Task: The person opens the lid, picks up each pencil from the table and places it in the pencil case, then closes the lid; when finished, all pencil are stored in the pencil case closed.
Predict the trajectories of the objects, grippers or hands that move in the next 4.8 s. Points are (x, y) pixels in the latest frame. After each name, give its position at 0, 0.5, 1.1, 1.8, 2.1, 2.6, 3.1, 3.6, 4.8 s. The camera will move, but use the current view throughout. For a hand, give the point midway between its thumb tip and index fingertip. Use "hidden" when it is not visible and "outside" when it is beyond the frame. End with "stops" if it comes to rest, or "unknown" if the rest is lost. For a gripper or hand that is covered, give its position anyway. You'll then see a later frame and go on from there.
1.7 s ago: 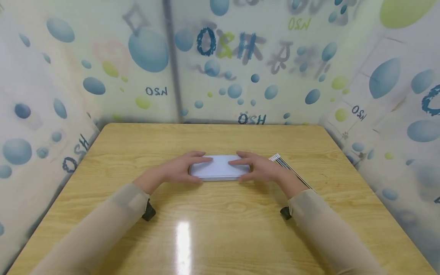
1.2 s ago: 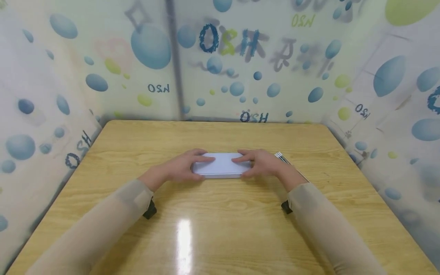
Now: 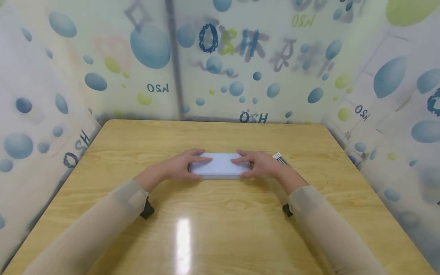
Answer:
pale blue pencil case: (220, 166) (219, 165) (219, 165) (220, 165) (220, 165) (219, 164) (220, 161) (219, 157) (219, 156)
left hand: (202, 169) (197, 171) (196, 165) (195, 155) (196, 154) (196, 152) (194, 144) (192, 134) (190, 140)
right hand: (232, 169) (233, 169) (238, 166) (245, 168) (244, 170) stops

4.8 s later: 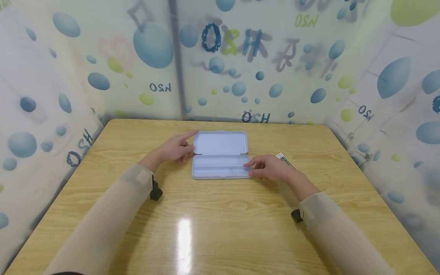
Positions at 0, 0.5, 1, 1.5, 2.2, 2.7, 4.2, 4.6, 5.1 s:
left hand: (193, 140) (192, 140) (194, 163) stops
right hand: (243, 171) (243, 171) (243, 171) (243, 171) (275, 162) (294, 167) (295, 166) stops

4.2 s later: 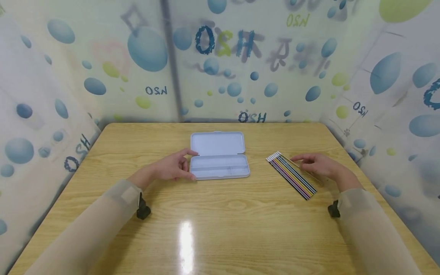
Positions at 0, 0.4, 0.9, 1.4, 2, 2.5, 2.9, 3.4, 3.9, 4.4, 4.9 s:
yellow pencil: (299, 170) (298, 168) (299, 165) (293, 154) (267, 154) (249, 155) (233, 156) (222, 162) (218, 166) stops
right hand: (292, 164) (291, 164) (294, 163) (288, 154) (263, 155) (244, 155) (230, 157) (218, 162) (215, 163) (225, 161) (261, 160)

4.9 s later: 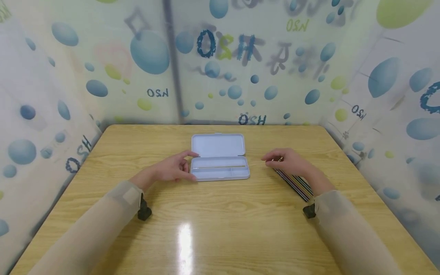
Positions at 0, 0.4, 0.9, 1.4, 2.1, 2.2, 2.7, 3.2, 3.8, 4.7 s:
black pencil: (297, 174) (297, 174) (297, 174) (297, 174) (297, 171) (297, 170) (298, 167) (295, 157) (271, 154) (226, 159)
right hand: (261, 162) (283, 160) (290, 167) (288, 167) (289, 165) (289, 166) (290, 164) (290, 157) (264, 154) (224, 160)

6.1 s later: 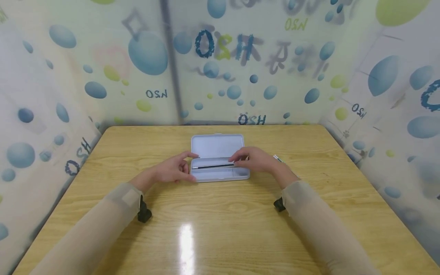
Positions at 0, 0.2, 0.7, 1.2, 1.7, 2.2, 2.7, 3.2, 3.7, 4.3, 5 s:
teal green pencil: (296, 175) (296, 175) (296, 175) (296, 175) (296, 175) (298, 172) (298, 171) (298, 169) (296, 158) (277, 149) (249, 153)
right hand: (229, 163) (242, 162) (274, 162) (288, 166) (287, 167) (289, 166) (288, 166) (289, 165) (288, 156) (274, 151) (247, 153)

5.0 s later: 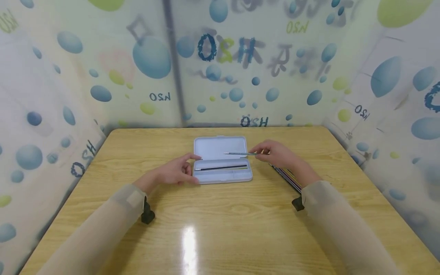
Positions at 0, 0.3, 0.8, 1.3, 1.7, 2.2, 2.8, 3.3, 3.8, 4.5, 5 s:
teal green pencil: (251, 154) (237, 157) (225, 163) stops
right hand: (249, 155) (239, 158) (229, 162) (222, 165) (221, 164) (237, 162) (282, 163) (290, 170) stops

